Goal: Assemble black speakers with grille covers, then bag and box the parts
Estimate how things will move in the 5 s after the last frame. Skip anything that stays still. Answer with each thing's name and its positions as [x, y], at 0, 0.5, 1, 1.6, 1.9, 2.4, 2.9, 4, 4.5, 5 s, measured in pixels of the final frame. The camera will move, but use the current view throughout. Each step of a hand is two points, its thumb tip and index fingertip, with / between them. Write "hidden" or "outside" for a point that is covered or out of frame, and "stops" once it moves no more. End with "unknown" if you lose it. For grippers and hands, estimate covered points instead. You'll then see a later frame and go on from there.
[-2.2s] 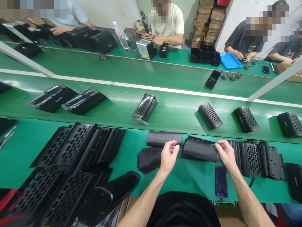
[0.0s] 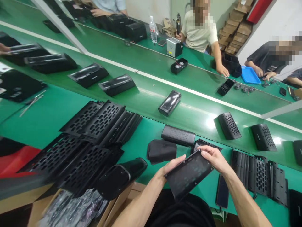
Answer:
black speaker body: [169, 103] [170, 102] [204, 129] [205, 175] [200, 184] [207, 188] [205, 171] [231, 182] [208, 177] [209, 181]
black perforated grille cover: [190, 175] [161, 170] [163, 158] [188, 170] [189, 174] hidden hidden hidden hidden hidden
black mesh fabric sheet: [190, 175] [160, 170] [163, 158] hidden hidden hidden hidden hidden hidden hidden
left hand: [185, 154]/[192, 166] [148, 159]/[170, 160] [151, 148]/[174, 148] [184, 165]/[199, 154] [186, 168]/[201, 156] [196, 171]/[206, 160] [193, 164]/[201, 142] [192, 153]/[204, 148] [187, 173]/[187, 142] [183, 172]/[186, 146]
right hand: [201, 150]/[197, 148] [167, 102]/[171, 104] [221, 124]/[200, 128] [210, 171]/[214, 143] [205, 175]/[211, 145] [209, 178]/[215, 147] unknown

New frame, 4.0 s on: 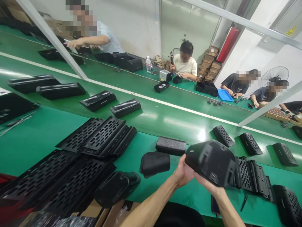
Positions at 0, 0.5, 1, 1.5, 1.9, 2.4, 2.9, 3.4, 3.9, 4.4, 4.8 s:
black speaker body: [211, 162] [196, 162] [198, 167] [197, 168] [197, 169] [193, 173] [194, 181] [195, 185] [195, 185] [192, 185] [195, 178]
black perforated grille cover: hidden hidden hidden hidden hidden [192, 182] [192, 188] [193, 191] [193, 190] [191, 188] [195, 179]
left hand: [184, 152]/[194, 149] [181, 166]/[179, 145] [178, 167]/[178, 149] [179, 170]/[178, 150] [176, 174]/[177, 150] [176, 172]/[175, 157] [177, 184]/[178, 161] [181, 183]/[179, 161] [182, 183]/[183, 161] [178, 169]/[179, 161] [178, 169]/[178, 160]
right hand: [199, 171]/[208, 149] [204, 175]/[213, 151] [209, 181]/[215, 161] [209, 181]/[213, 163] [211, 186]/[214, 165] [206, 185]/[210, 171] [209, 195]/[210, 179] [210, 196]/[210, 185] [212, 196]/[210, 186] [211, 193]/[211, 181] [211, 185]/[209, 180]

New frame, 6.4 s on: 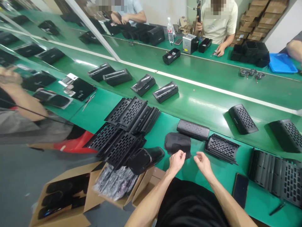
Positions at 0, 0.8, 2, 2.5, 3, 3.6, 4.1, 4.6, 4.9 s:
black perforated grille cover: [222, 148] [222, 148] [222, 148] [222, 148] [222, 148] [222, 148] [221, 150] [223, 152] [221, 157]
black mesh fabric sheet: [178, 146] [189, 157] [193, 162] [193, 163] [193, 162] [223, 150] [221, 150] [225, 152] [222, 157]
left hand: [184, 154]/[184, 157] [181, 160]/[180, 162] [182, 163]/[180, 167] [184, 155]/[183, 162] [184, 155]/[182, 163] [210, 143]/[209, 145] [208, 144]/[206, 148] [209, 144]/[204, 150] [208, 151]/[198, 154]
right hand: [193, 157]/[194, 154] [197, 160]/[199, 162] [205, 163]/[206, 168] unknown

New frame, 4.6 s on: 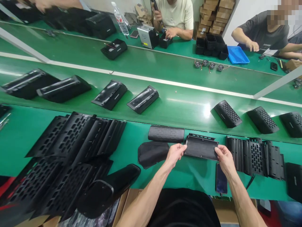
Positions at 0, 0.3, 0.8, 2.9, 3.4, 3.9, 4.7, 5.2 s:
black speaker body: [143, 99] [143, 99] [143, 99] [143, 99] [165, 93] [216, 136] [192, 160] [197, 158]
black perforated grille cover: [201, 148] [197, 156] [190, 163] hidden [133, 160] [156, 155] [168, 176] [172, 175]
black mesh fabric sheet: [201, 149] [197, 157] [190, 163] hidden [133, 160] [156, 155] hidden hidden
left hand: [186, 145]/[182, 152] [183, 154]/[175, 160] [173, 161]/[166, 166] unknown
right hand: [215, 147]/[217, 147] [212, 154]/[215, 154] [209, 158]/[211, 158] [152, 97]/[156, 103] [164, 86]/[164, 91] [225, 141]/[212, 130] [187, 174]/[196, 136] [193, 175]/[203, 137]

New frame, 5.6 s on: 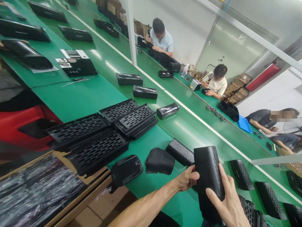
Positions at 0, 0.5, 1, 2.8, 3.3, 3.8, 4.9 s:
black speaker body: [209, 182] [210, 162] [220, 166] [230, 209] [192, 209] [188, 215] [187, 214]
black perforated grille cover: [197, 183] hidden hidden hidden hidden outside [185, 223]
left hand: [200, 176]/[209, 167] [201, 159]/[206, 152] [204, 156]/[208, 135] [202, 186]/[208, 189] [182, 206]/[183, 178] [176, 204]/[177, 182] [177, 202]/[175, 183]
right hand: [210, 186]/[219, 164] [208, 187]/[235, 176] [219, 190]/[240, 180] unknown

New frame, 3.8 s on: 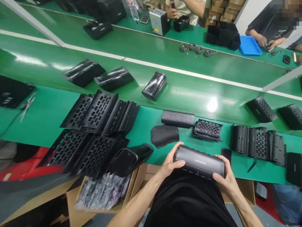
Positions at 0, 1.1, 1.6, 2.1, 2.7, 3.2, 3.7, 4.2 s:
black speaker body: [200, 163] [201, 160] [220, 102] [223, 107] stops
black perforated grille cover: [199, 174] [200, 167] [221, 101] [224, 106] stops
black mesh fabric sheet: [165, 136] [165, 136] [165, 136] [170, 139] [174, 146] [176, 147] [176, 148] [168, 152]
left hand: [183, 162]/[183, 144] [185, 159]/[184, 143] [172, 137]/[170, 139] [170, 137]/[168, 131] [170, 137]/[166, 130] [168, 154]/[170, 148] [170, 154]/[173, 150] [158, 147]/[172, 144]
right hand: [215, 173]/[217, 157] [213, 168]/[218, 153] [229, 106]/[229, 106] [231, 108]/[233, 107] [188, 150]/[190, 147] [188, 143]/[189, 142] [187, 145]/[190, 145] [171, 161]/[173, 155]

